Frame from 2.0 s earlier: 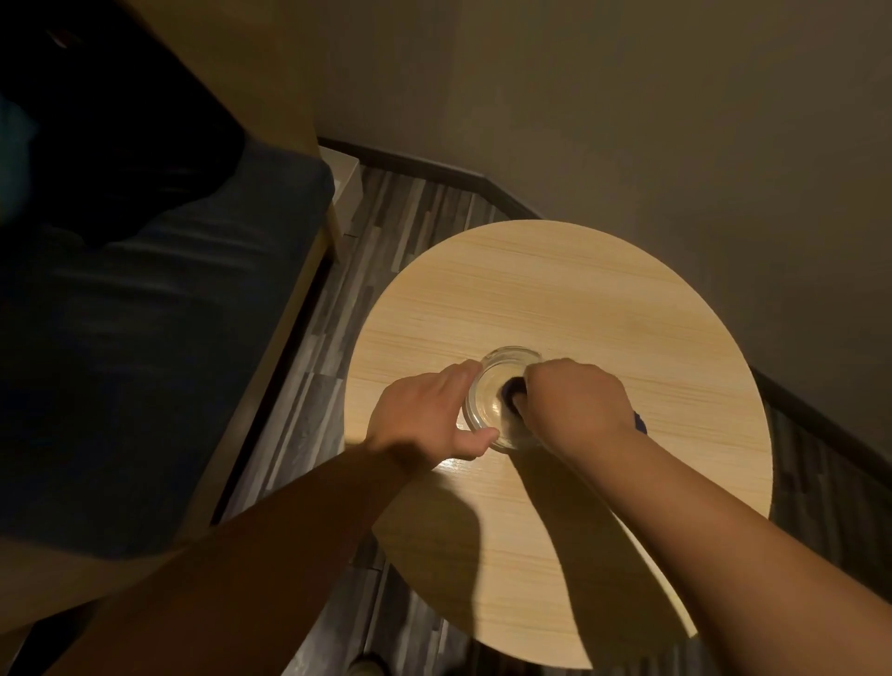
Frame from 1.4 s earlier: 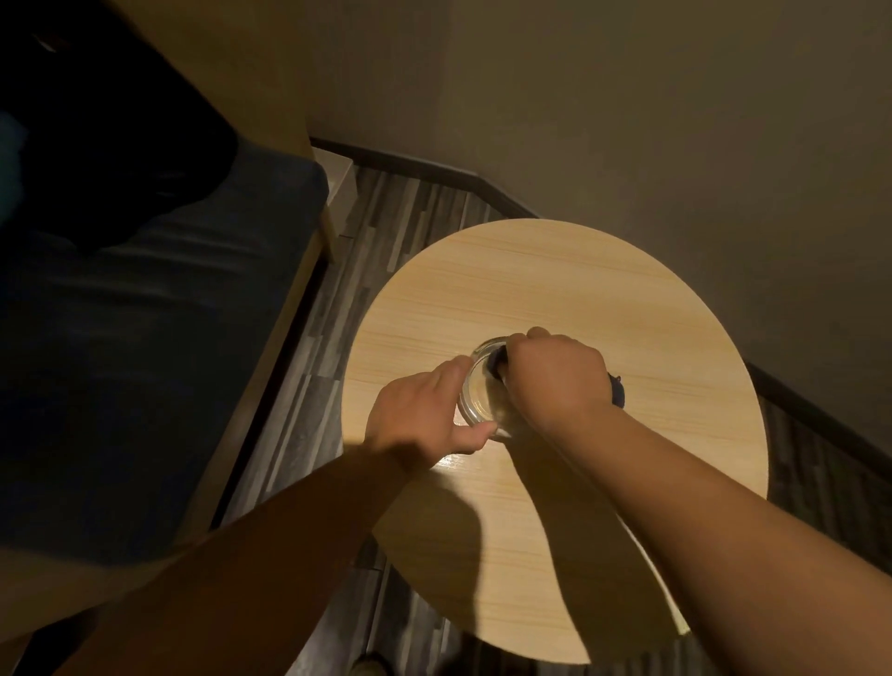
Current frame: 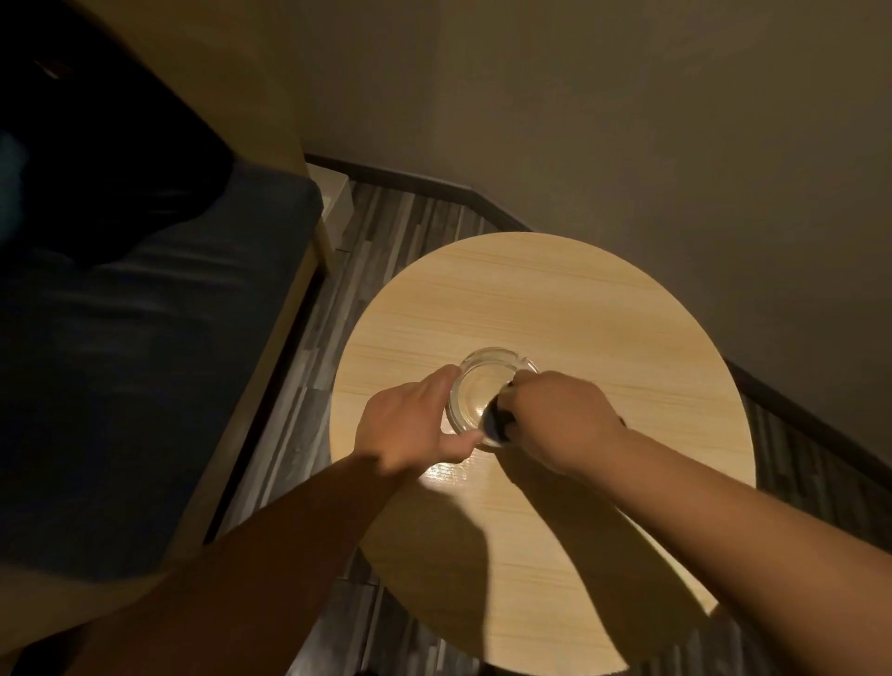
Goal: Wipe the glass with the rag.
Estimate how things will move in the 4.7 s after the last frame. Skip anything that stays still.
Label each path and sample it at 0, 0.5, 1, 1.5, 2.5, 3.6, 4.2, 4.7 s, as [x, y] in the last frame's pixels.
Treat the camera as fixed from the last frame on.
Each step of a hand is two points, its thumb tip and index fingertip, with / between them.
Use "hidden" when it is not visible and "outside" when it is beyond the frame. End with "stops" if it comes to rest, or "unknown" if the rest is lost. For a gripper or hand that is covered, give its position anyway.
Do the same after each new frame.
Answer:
clear round glass ashtray: [493, 397] [495, 393] [499, 390] [501, 406] [519, 404] [526, 425] [532, 436] [530, 444]
dark blue rag: [509, 420] [525, 400] [572, 381] [556, 421] [569, 387] [576, 402] [572, 472] [575, 483]
left hand: [480, 424]/[459, 361] [484, 421]/[463, 358] [489, 421]/[458, 377] [488, 436]/[462, 389] [499, 357]/[481, 354] [507, 377]/[486, 375] [497, 395]/[486, 395] [496, 431]/[477, 438]
right hand: [509, 419]/[500, 410] [509, 401]/[506, 396] [568, 350]/[570, 354] [550, 377]/[539, 409] [544, 361]/[532, 359] [550, 377]/[541, 367] [584, 434]/[568, 427] [581, 441]/[567, 435]

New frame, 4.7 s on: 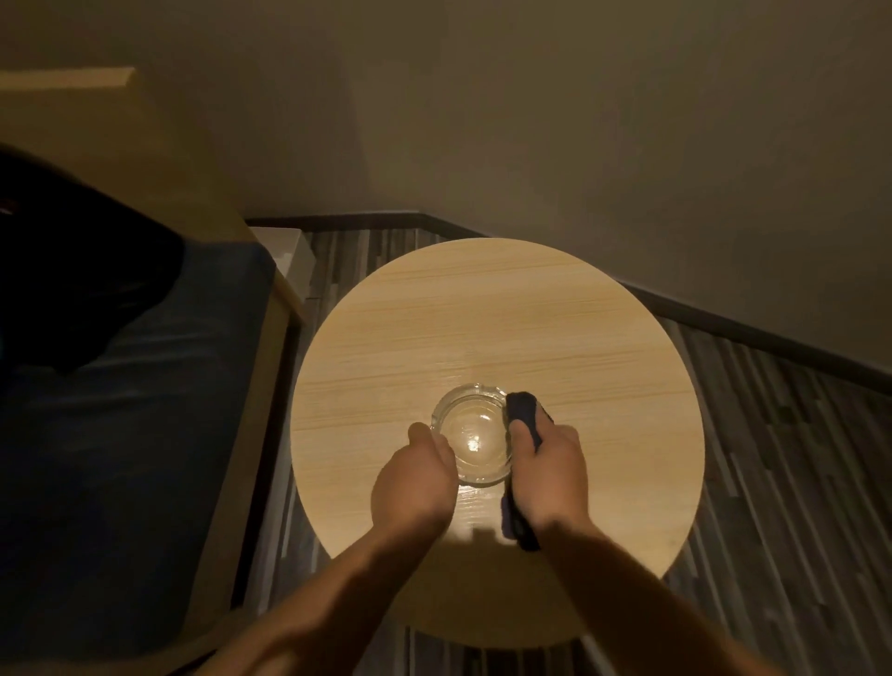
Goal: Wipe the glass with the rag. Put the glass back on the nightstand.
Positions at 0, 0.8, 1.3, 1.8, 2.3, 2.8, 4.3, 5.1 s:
clear round glass ashtray: [475, 433] [491, 416] [489, 415] [486, 417] [481, 425] [479, 425] hidden hidden
dark blue rag: [523, 460] [535, 407] [510, 507] [615, 406] [630, 427] [630, 427] hidden hidden
left hand: [439, 429]/[428, 440] [453, 389]/[444, 391] [446, 388]/[436, 393] [455, 384]/[439, 388] [447, 403]/[447, 416] [467, 473]/[433, 384] unknown
right hand: [520, 419]/[512, 417] [515, 378]/[503, 365] [521, 452]/[506, 469] [603, 403]/[597, 372] [549, 442]/[572, 390] [473, 487]/[509, 380] unknown

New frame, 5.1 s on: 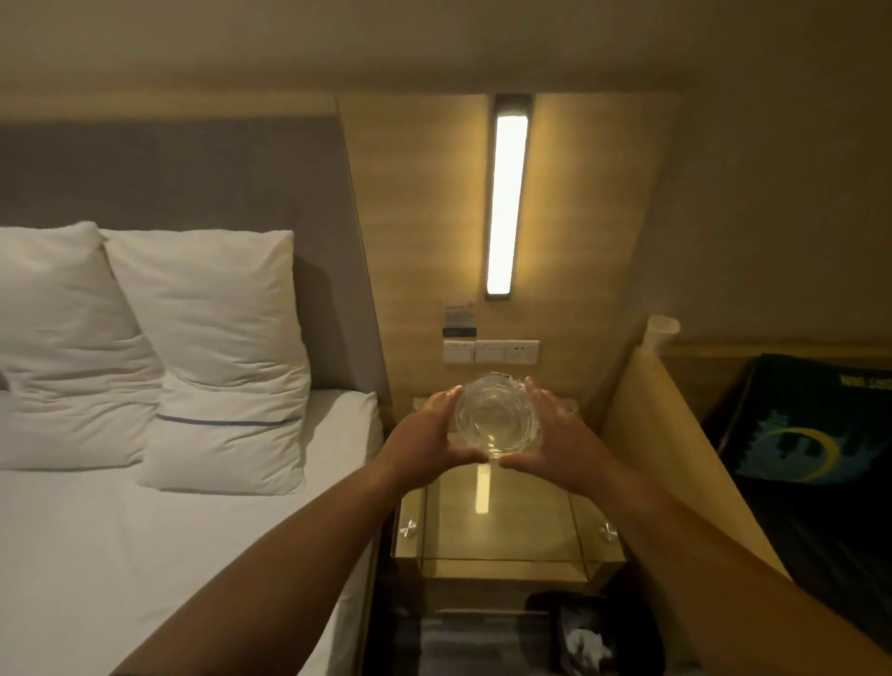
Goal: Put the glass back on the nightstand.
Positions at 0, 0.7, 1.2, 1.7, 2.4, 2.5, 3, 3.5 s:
clear round glass ashtray: [496, 414] [443, 362] [435, 391] [425, 397] stops
left hand: [491, 454]/[472, 386] [448, 384]/[425, 351] [432, 409]/[421, 380] [425, 411]/[414, 387] [424, 417]/[413, 391] [424, 417]/[412, 391] [424, 417]/[414, 393] [427, 419]/[407, 385]
right hand: [492, 460]/[520, 373] [445, 386]/[455, 334] [436, 408]/[444, 373] [426, 414]/[436, 379] [427, 419]/[436, 385] stops

